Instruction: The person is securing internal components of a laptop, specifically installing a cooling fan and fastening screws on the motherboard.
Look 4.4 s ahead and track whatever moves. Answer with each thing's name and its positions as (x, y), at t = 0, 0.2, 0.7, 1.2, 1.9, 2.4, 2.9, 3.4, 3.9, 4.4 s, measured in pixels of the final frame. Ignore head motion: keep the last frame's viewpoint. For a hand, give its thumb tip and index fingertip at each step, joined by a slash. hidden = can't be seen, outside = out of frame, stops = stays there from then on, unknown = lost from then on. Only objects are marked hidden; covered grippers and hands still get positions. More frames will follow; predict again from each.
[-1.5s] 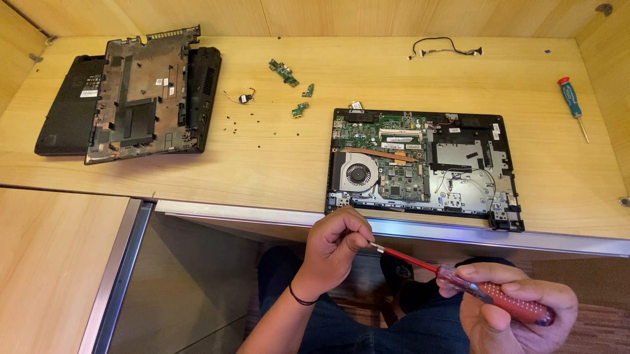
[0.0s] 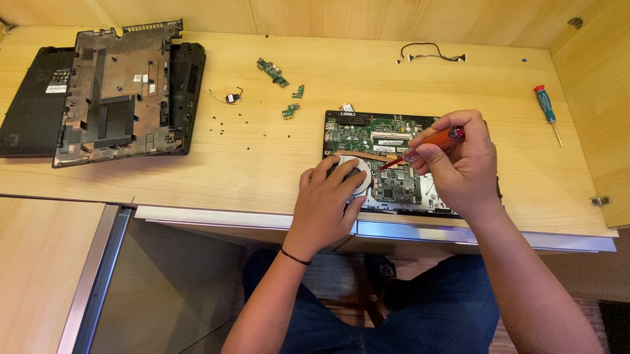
red-handled screwdriver: (426, 147) (425, 146) (392, 140) (393, 136) (382, 148) (388, 141) (383, 131) (388, 138) (389, 141) (378, 135)
left hand: (362, 198)/(365, 176) (363, 197)/(365, 177) (376, 177)/(374, 153) (386, 154)/(387, 140) (392, 161)/(380, 157) (388, 157)/(386, 126) (381, 152)/(382, 123) (392, 162)/(388, 124) (381, 152)/(381, 122) (385, 157)/(376, 118)
right hand: (423, 143)/(437, 130) (419, 143)/(434, 130) (374, 136)/(396, 121) (376, 145)/(399, 134) (369, 121)/(409, 128) (405, 122)/(398, 124) (378, 130)/(408, 120) (416, 135)/(412, 131) (419, 135)/(385, 130) (372, 142)/(389, 126)

